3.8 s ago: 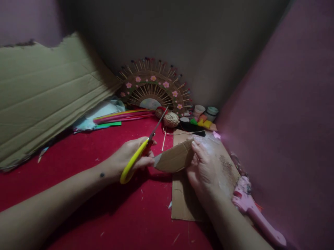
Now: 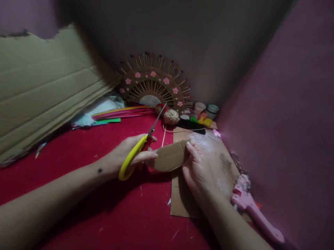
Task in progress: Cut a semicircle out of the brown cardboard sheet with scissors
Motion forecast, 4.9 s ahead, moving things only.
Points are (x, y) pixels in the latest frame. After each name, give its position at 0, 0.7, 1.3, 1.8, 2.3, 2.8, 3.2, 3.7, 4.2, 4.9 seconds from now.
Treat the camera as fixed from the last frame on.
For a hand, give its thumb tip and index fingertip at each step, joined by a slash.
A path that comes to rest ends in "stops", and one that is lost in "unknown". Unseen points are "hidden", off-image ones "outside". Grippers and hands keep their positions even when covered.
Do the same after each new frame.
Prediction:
yellow-handled scissors: (145, 140) (147, 140) (147, 142) (147, 142) (144, 138) (145, 139) (147, 143) (150, 148) (150, 149) (145, 144)
semicircular cardboard piece: (169, 157) (170, 159) (164, 158) (172, 153) (173, 152) (176, 148) (177, 147) (179, 145) (185, 143) (181, 143)
left hand: (159, 153)/(155, 143) (158, 156)/(156, 142) (152, 153)/(154, 140) (160, 152)/(156, 144) (158, 152)/(154, 141) (159, 158)/(157, 142) (162, 163)/(161, 146) (168, 170)/(165, 150) (166, 163)/(163, 151) (164, 159)/(156, 145)
right hand: (187, 143)/(189, 143) (188, 139)/(182, 144) (176, 152)/(177, 148) (169, 154)/(169, 147) (164, 161)/(163, 149) (166, 159)/(167, 147) (168, 158)/(166, 152) (166, 159)/(161, 163) (174, 153)/(170, 157) (167, 156)/(162, 160)

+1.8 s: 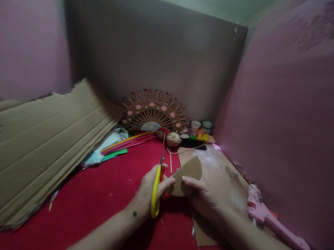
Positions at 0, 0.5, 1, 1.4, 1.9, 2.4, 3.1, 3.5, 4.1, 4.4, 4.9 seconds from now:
yellow-handled scissors: (160, 169) (158, 166) (159, 167) (162, 170) (166, 175) (166, 176) (160, 172) (165, 176) (165, 174) (162, 171) (161, 170)
semicircular cardboard piece: (186, 176) (186, 175) (188, 170) (190, 169) (191, 167) (197, 164) (192, 164) (191, 177) (192, 179) (191, 178) (191, 176)
left hand: (175, 177)/(168, 169) (174, 177)/(166, 167) (176, 183)/(169, 167) (180, 188)/(173, 170) (188, 195)/(179, 174) (185, 188)/(176, 175) (181, 184)/(169, 170) (177, 191)/(171, 175) (180, 190)/(172, 172) (179, 186)/(169, 170) (179, 186)/(170, 169)
right hand: (184, 177)/(182, 170) (181, 186)/(177, 174) (183, 183)/(180, 171) (184, 181)/(180, 176) (184, 184)/(179, 188) (189, 175)/(186, 180) (183, 180)/(179, 185) (200, 160)/(195, 161) (206, 158)/(204, 161) (204, 158)/(202, 160) (197, 162)/(194, 162)

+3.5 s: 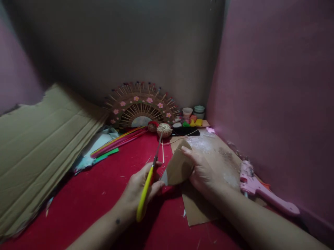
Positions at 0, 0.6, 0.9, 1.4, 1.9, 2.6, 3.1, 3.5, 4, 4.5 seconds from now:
yellow-handled scissors: (152, 169) (152, 166) (148, 164) (146, 164) (143, 164) (139, 162) (137, 165) (148, 162) (158, 175) (148, 168)
semicircular cardboard piece: (177, 165) (179, 167) (178, 166) (178, 164) (179, 161) (181, 160) (164, 199) (162, 202) (166, 191) (169, 180)
left hand: (165, 181)/(160, 166) (167, 179)/(161, 163) (165, 176)/(158, 162) (165, 176)/(157, 161) (163, 173)/(156, 158) (159, 167)/(152, 158) (156, 168)/(152, 159) (163, 172)/(159, 160) (167, 190)/(165, 170) (162, 173)/(158, 177)
right hand: (183, 147)/(180, 149) (190, 144)/(189, 148) (189, 144)/(188, 147) (183, 150)/(182, 150) (174, 161)/(174, 157) (170, 166)/(168, 160) (161, 183)/(155, 171) (162, 177)/(163, 170) (172, 162)/(174, 164) (179, 153)/(181, 156)

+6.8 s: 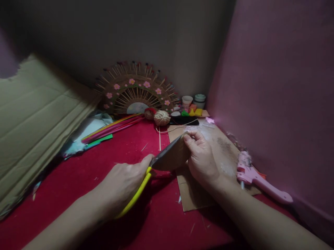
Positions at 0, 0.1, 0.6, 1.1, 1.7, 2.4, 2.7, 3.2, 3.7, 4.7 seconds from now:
yellow-handled scissors: (150, 169) (151, 168) (150, 168) (151, 168) (151, 169) (152, 170) (153, 170) (152, 170) (136, 155) (134, 149)
left hand: (144, 177)/(153, 159) (147, 175)/(153, 155) (142, 180)/(149, 152) unknown
right hand: (185, 134)/(187, 137) (185, 135)/(187, 137) (181, 139)/(181, 140) (184, 137)/(185, 138) (184, 137)/(184, 138) (182, 138)/(181, 140) (181, 139)/(179, 141) (181, 139)/(180, 141) (182, 139)/(182, 140) (172, 147)/(172, 143)

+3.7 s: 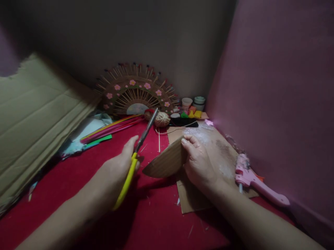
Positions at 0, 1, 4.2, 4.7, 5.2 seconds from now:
semicircular cardboard piece: (166, 160) (167, 160) (173, 155) (174, 155) (174, 150)
left hand: (140, 160)/(139, 142) (153, 163)/(149, 145) unknown
right hand: (182, 140)/(181, 142) (172, 149)/(171, 145) (179, 149)/(178, 135) (179, 149)/(181, 137) (178, 147)/(180, 136)

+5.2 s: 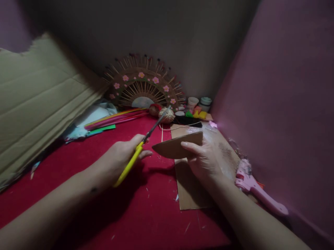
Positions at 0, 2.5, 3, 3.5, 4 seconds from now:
semicircular cardboard piece: (178, 147) (191, 135) (191, 135) (190, 135) (188, 137)
right hand: (182, 143)/(185, 133) (192, 133)/(196, 125) (191, 133)/(195, 126) (190, 134)/(195, 124) (187, 136)/(192, 126)

